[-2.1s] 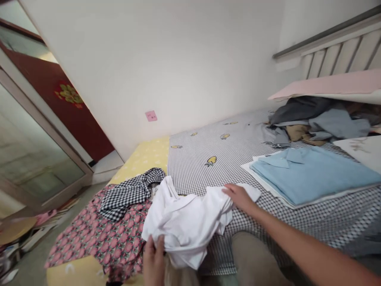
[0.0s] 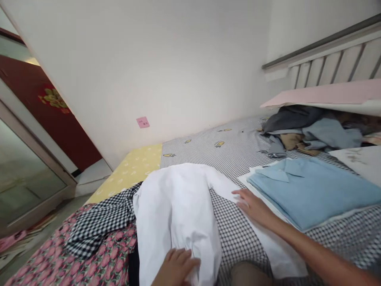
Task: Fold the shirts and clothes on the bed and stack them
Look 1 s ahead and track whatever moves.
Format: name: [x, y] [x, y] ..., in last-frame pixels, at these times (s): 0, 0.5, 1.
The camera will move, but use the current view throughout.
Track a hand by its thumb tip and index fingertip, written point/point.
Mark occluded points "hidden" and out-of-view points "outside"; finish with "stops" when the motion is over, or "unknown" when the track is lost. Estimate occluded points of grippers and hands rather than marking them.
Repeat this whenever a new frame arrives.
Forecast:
white long-sleeved shirt: [177, 225] [178, 233] [179, 230]
right hand: [239, 201]/[232, 192] [246, 207]/[251, 211] [273, 163]/[272, 160]

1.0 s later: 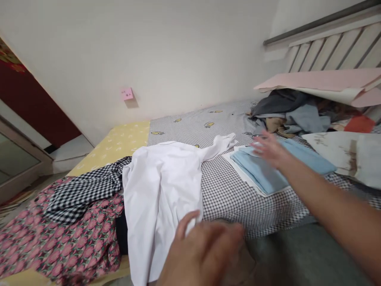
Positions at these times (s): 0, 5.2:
white long-sleeved shirt: [164, 199] [182, 187]
right hand: [254, 140]/[254, 137] [208, 146]/[207, 149]

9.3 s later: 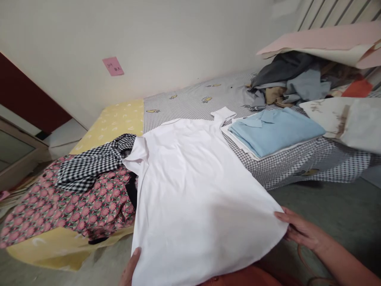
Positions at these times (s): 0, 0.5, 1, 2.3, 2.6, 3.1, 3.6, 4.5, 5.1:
white long-sleeved shirt: [193, 191] [191, 184] [188, 174] stops
right hand: [271, 214]/[269, 215] [275, 225]/[278, 228] [245, 167]/[250, 174] [208, 152]/[205, 146] [207, 152]/[205, 146] [208, 151]/[205, 146] [208, 151]/[205, 146] [181, 164]/[179, 158] [182, 164]/[180, 158]

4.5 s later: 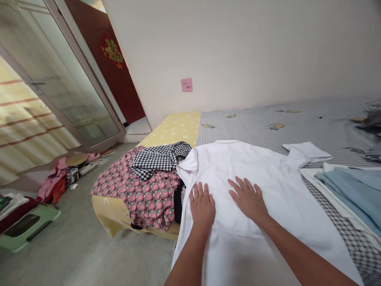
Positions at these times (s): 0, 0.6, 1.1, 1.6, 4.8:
white long-sleeved shirt: [250, 211] [250, 211] [250, 211] [257, 220] hidden
left hand: [208, 195]/[206, 184] [210, 200]/[207, 188] [204, 227]/[204, 208] [178, 245]/[176, 243] unknown

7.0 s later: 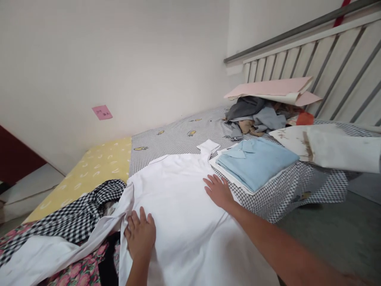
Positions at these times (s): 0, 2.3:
right hand: [206, 186]/[203, 179] [194, 199]/[190, 192]

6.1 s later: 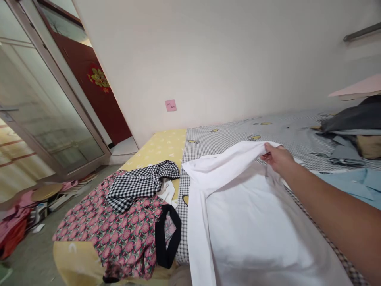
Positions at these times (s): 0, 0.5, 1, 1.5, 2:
white long-sleeved shirt: [250, 222] [266, 243] [271, 266] stops
right hand: [263, 144]/[265, 146] [269, 181]/[269, 187] outside outside outside

